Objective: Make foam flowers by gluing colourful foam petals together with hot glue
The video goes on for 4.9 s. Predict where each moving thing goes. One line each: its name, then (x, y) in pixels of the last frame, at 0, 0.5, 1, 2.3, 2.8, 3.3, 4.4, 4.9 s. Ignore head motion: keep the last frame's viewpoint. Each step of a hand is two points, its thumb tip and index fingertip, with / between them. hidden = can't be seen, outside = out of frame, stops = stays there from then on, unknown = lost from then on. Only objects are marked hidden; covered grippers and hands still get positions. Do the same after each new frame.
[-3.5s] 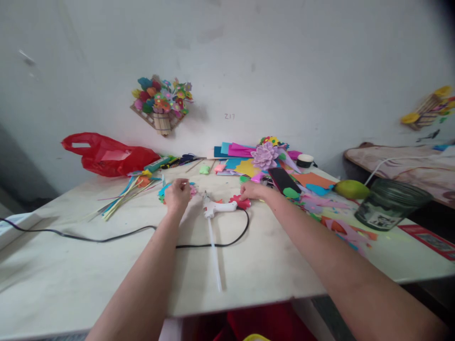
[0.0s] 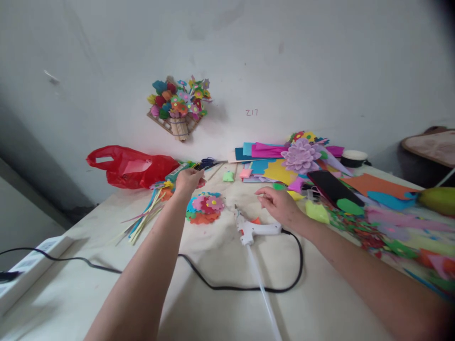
white hot glue gun: (252, 228) (254, 229) (248, 215) (254, 195) (254, 194) (252, 196) (250, 186) (192, 178)
bunch of foam flowers on sticks: (151, 207) (151, 207) (149, 207) (182, 172) (208, 169) (198, 176) (213, 180) (213, 180)
right hand: (261, 199)/(256, 197) (270, 232)/(263, 218) (267, 221)/(266, 220) (265, 203)/(267, 208) (266, 203)/(268, 208) (263, 204)/(264, 210) (258, 197)/(260, 204) (200, 192)/(202, 191)

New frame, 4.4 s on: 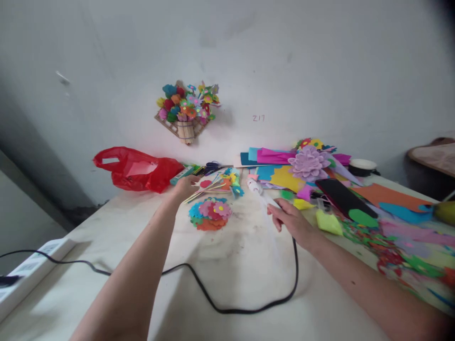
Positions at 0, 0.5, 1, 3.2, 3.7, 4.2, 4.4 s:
white hot glue gun: (262, 193) (203, 182) (143, 189) (125, 221) stops
right hand: (269, 205)/(271, 212) (210, 197)/(211, 196) (201, 238)/(195, 232) (218, 239)/(222, 210) (224, 224)/(225, 201) (223, 222)/(220, 203) (215, 228)/(218, 205)

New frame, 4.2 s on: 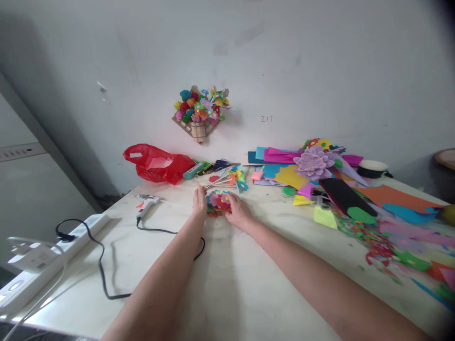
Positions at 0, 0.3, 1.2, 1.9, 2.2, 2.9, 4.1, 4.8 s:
yellow foam sheet: (291, 176) (291, 176) (291, 176) (291, 176) (291, 176) (291, 170) (282, 172) (253, 182)
right hand: (227, 211)/(225, 195) (220, 215)/(223, 196) (226, 207)/(228, 200) (267, 190)/(262, 193) (278, 187)/(276, 186) (294, 183)/(290, 183) (276, 182)/(272, 182) (256, 203)/(252, 202)

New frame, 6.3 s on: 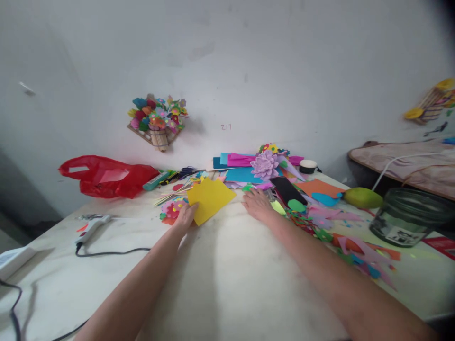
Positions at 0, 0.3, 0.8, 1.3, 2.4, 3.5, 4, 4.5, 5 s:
yellow foam sheet: (210, 199) (214, 193) (222, 199) (222, 195) (216, 204) (226, 217) (232, 212) (231, 213) (230, 217)
left hand: (202, 204)/(201, 201) (205, 200)/(205, 195) (208, 206)/(208, 202) (208, 206)/(208, 203) (201, 206)/(201, 198) (209, 209)/(204, 201) (223, 221)/(220, 222) (220, 216)/(217, 222) (220, 231)/(219, 230)
right hand: (243, 202)/(244, 199) (240, 204)/(239, 190) (251, 203)/(240, 197) (257, 191)/(259, 183) (238, 207)/(226, 196) (249, 215)/(248, 219) (247, 216)/(250, 218) (246, 214)/(254, 218) (248, 226)/(246, 223)

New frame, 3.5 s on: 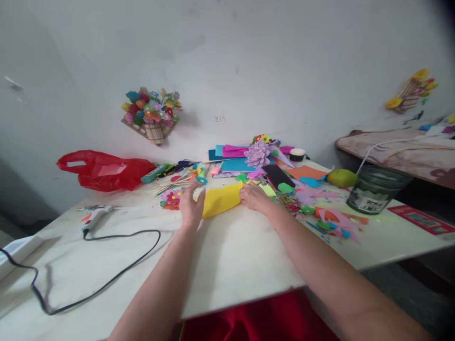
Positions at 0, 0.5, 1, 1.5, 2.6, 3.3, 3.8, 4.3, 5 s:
yellow foam sheet: (221, 199) (228, 195) (226, 197) (225, 200) (218, 196) (217, 196) (220, 197) (221, 196) (209, 201)
small neon yellow packet: (268, 189) (268, 189) (268, 189) (268, 189) (268, 189) (268, 189) (263, 189) (259, 189) (245, 195)
left hand: (206, 192)/(201, 186) (219, 203)/(216, 206) (216, 200)/(213, 206) (217, 212)/(216, 212) (221, 207)/(218, 208) (220, 207)/(217, 208) (221, 207)/(218, 209) (222, 206)/(220, 207) (248, 198)/(240, 192)
right hand: (242, 198)/(241, 202) (240, 199)/(243, 201) (240, 197)/(247, 201) (242, 207)/(240, 205) (228, 206)/(228, 206) (226, 203)/(228, 204) (259, 184)/(266, 182) (258, 190)/(262, 186) (240, 187)/(243, 187)

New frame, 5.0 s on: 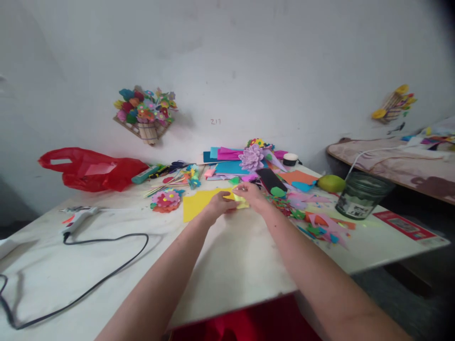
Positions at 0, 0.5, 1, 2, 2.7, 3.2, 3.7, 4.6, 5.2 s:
small neon yellow packet: (238, 199) (229, 199) (228, 201) (223, 200) (228, 202) (227, 205) (226, 205) (230, 203) (223, 197)
left hand: (240, 201)/(233, 195) (237, 201)/(233, 202) (235, 201)/(233, 203) (232, 200)/(230, 201) (226, 194)/(227, 199) (226, 193)/(224, 198) (225, 192)/(224, 199) (230, 194)/(229, 202) (233, 198)/(230, 196)
right hand: (233, 190)/(236, 190) (230, 195)/(227, 190) (229, 196)/(226, 194) (228, 198)/(225, 196) (229, 193)/(230, 195) (227, 194)/(228, 195) (226, 193)/(233, 198) (228, 187)/(232, 193) (230, 190)/(229, 192)

